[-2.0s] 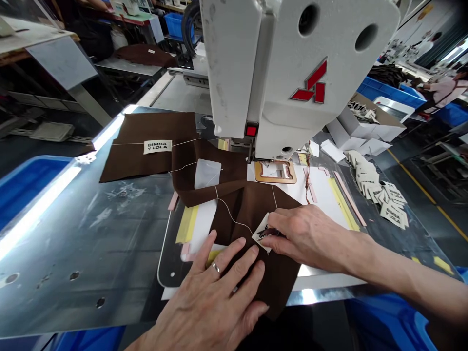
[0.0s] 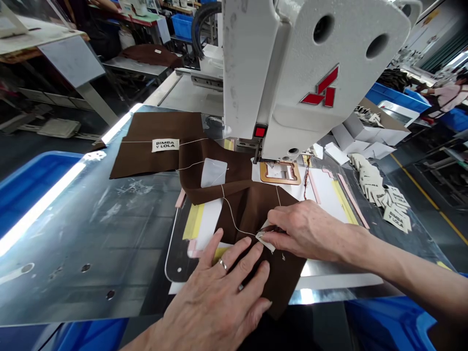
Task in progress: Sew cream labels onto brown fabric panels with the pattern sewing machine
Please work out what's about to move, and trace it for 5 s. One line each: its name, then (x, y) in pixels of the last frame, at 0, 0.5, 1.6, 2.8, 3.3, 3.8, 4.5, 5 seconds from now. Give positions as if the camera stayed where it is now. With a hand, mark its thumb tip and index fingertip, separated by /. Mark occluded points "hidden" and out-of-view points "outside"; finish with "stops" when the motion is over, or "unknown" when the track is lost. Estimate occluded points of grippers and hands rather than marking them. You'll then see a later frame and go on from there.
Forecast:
brown fabric panel with cream label: (265, 240) (265, 240) (272, 245) (271, 226) (271, 226) (271, 226) (268, 230) (263, 230)
thread-linked bunch of brown labelled panels: (182, 157) (182, 157) (182, 157) (5, 176) outside hidden hidden hidden
yellow-handled thread snips: (273, 229) (271, 228) (283, 231) hidden hidden (338, 187) (354, 195) (354, 195)
left hand: (270, 297)/(272, 267) (270, 300)/(271, 268) (236, 233)/(253, 213) outside outside (208, 224)/(215, 200) (280, 239)/(277, 240) (271, 249)/(280, 239)
right hand: (266, 235)/(280, 233) (259, 236)/(277, 231) (276, 238)/(270, 213) unknown

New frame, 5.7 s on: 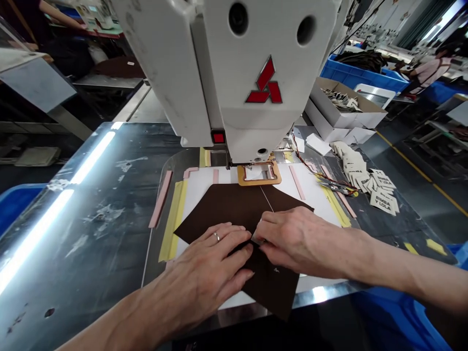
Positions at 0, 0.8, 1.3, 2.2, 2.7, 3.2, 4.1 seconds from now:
brown fabric panel with cream label: (249, 239) (250, 234) (249, 232) (237, 214) stops
left hand: (249, 269)/(253, 255) (252, 273)/(254, 255) (252, 262)/(256, 265) (264, 231)/(256, 222) (257, 221)/(247, 234) (256, 228)/(244, 237) (252, 227)/(241, 238)
right hand: (266, 245)/(268, 247) (261, 242)/(263, 246) (300, 240)/(301, 245) (258, 230)/(260, 229) (275, 222)/(282, 236) (264, 232)/(262, 236) (282, 231)/(284, 240)

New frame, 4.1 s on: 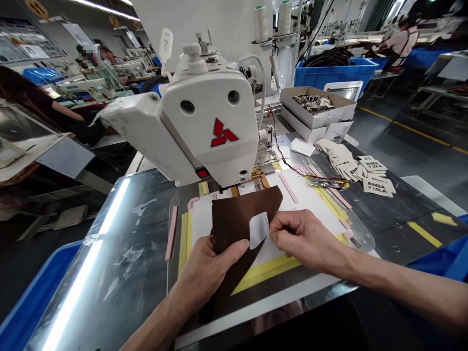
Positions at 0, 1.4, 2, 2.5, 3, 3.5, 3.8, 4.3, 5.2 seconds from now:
brown fabric panel with cream label: (238, 234) (239, 238) (240, 241) (237, 237) (236, 237) (235, 238) (235, 238) (236, 238) (246, 256)
yellow-handled thread snips: (328, 182) (328, 182) (328, 182) (328, 182) (317, 186) (270, 216) (267, 214) (266, 215) (326, 149)
left hand: (249, 241)/(245, 252) (249, 242)/(243, 260) (248, 242)/(248, 255) (244, 232)/(243, 242) unknown
right hand: (277, 239)/(279, 246) (257, 232)/(260, 242) (262, 236)/(260, 241) (283, 230)/(286, 236) (319, 187)/(316, 193) (258, 225)/(264, 222) (255, 221)/(263, 218) (254, 223)/(263, 220) (322, 151)/(324, 174)

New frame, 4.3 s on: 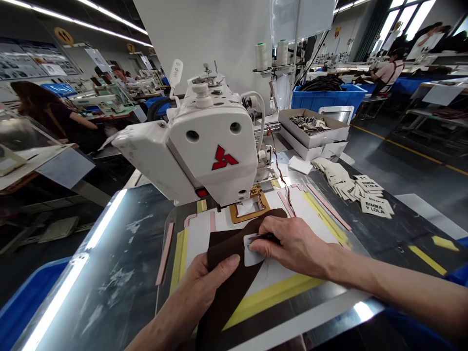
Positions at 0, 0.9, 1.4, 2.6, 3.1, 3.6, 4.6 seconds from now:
brown fabric panel with cream label: (234, 261) (244, 281) (249, 279) (249, 279) (249, 279) (249, 279) (249, 260)
yellow-handled thread snips: (266, 237) (323, 177) (286, 273) (286, 272) (287, 276) (285, 278) (333, 210)
left hand: (245, 255)/(249, 254) (283, 345)/(297, 310) (256, 329)/(268, 307) (256, 330)/(269, 306) (267, 333)/(273, 292) (268, 331)/(273, 291) (234, 263)/(239, 236)
right hand: (253, 245)/(262, 241) (319, 178)/(323, 198) (279, 283)/(282, 274) (284, 282)/(294, 274) (287, 285)/(299, 278) (280, 285)/(296, 281) (268, 257)/(255, 239)

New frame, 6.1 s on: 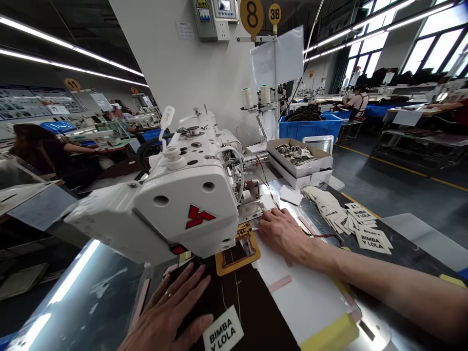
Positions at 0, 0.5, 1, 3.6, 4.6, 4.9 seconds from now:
brown fabric panel with cream label: (228, 310) (235, 307) (236, 281) (239, 268) (237, 271) (237, 271)
left hand: (203, 319)/(210, 276) (214, 270)/(210, 270) (219, 340)/(227, 298) (199, 333)/(214, 316) (194, 342)/(210, 314) (189, 340)/(205, 321)
right hand: (262, 230)/(264, 235) (297, 240)/(286, 229) (268, 279)/(259, 266) (292, 289)/(281, 277) (294, 285)/(283, 282) (298, 288)/(284, 283)

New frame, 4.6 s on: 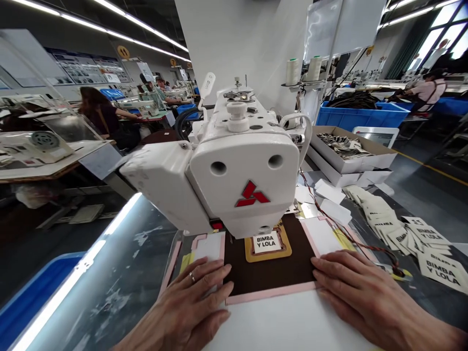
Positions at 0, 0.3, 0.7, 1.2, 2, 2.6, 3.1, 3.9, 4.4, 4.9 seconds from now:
yellow-handled thread snips: (392, 272) (392, 272) (392, 272) (392, 272) (392, 272) (392, 272) (392, 272) (370, 267) (357, 264) (361, 256)
left hand: (217, 308)/(234, 288) (213, 305)/(229, 293) (206, 275)/(220, 263) unknown
right hand: (329, 288)/(314, 280) (331, 291)/(313, 281) (323, 287)/(304, 280) (322, 246)/(316, 246) (307, 260)/(293, 249) (266, 264)/(266, 253) (264, 266)/(266, 253) (281, 256)/(284, 254) (353, 244)/(345, 235) (362, 257)/(359, 258)

